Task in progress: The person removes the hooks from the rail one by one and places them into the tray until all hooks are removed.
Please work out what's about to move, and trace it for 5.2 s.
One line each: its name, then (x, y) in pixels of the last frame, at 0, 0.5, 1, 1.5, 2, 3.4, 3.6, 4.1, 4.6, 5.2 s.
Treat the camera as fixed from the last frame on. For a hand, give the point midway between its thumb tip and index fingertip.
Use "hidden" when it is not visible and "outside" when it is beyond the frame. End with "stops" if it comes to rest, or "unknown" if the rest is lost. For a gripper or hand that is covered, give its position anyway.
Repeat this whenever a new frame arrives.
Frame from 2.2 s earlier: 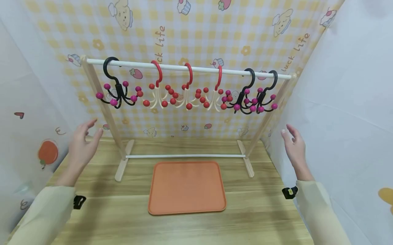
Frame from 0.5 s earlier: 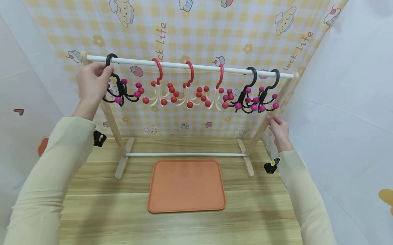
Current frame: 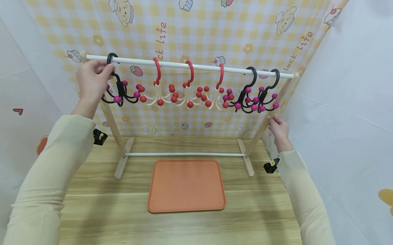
black multi-prong hook with magenta balls: (120, 87) (113, 80) (113, 89) (121, 106) (134, 123) (168, 154) (169, 159) (169, 167) stops
left hand: (109, 63) (100, 51) (101, 62) (111, 86) (126, 107) (163, 148) (165, 153) (166, 161) (167, 165) (163, 161)

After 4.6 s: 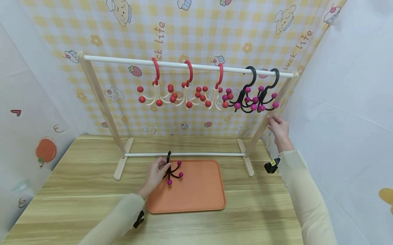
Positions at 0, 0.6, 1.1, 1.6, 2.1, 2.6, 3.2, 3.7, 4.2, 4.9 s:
red and cream multi-prong hook: (157, 89) (157, 89) (157, 89) (157, 89) (157, 89) (157, 89) (157, 89) (156, 90) (154, 87) (149, 88)
left hand: (167, 165) (163, 162) (150, 138) (148, 113) (149, 87) (154, 79) (156, 76) (152, 74) (151, 70) (146, 71)

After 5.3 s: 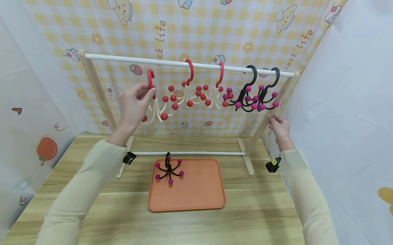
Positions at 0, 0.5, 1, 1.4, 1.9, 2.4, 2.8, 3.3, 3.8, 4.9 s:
red and cream multi-prong hook: (155, 103) (165, 120) (179, 135) (187, 148) (192, 162) (193, 167) (193, 167) (191, 168) (189, 168) (188, 168)
left hand: (152, 88) (163, 108) (179, 125) (188, 137) (193, 149) (193, 156) (194, 159) (191, 161) (189, 162) (178, 136)

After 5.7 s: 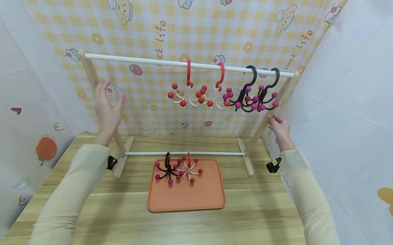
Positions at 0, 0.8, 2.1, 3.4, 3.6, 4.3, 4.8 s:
left hand: (113, 87) (101, 92) (99, 98) stops
right hand: (270, 115) (269, 115) (295, 83) (197, 79) (193, 78) (184, 72) (189, 73)

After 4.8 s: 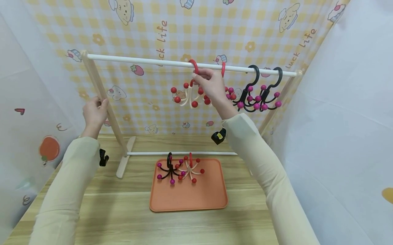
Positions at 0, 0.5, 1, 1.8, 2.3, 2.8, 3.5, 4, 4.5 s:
red and cream multi-prong hook: (190, 91) (189, 85) (182, 90) (187, 122) (197, 134) (203, 143) (213, 157) (213, 166) (213, 169)
right hand: (191, 73) (191, 68) (186, 73) (190, 108) (200, 122) (205, 134) (213, 148) (213, 159) (212, 165)

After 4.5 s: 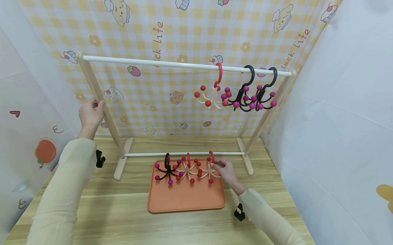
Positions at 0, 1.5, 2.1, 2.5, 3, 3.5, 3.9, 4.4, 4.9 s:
red and cream multi-prong hook: (214, 92) (214, 92) (214, 92) (214, 92) (214, 93) (212, 88) (208, 90) (199, 112) (197, 130)
right hand: (210, 165) (224, 118) (223, 85) (216, 76) (215, 75) (216, 71) (214, 72) (205, 96) (201, 116)

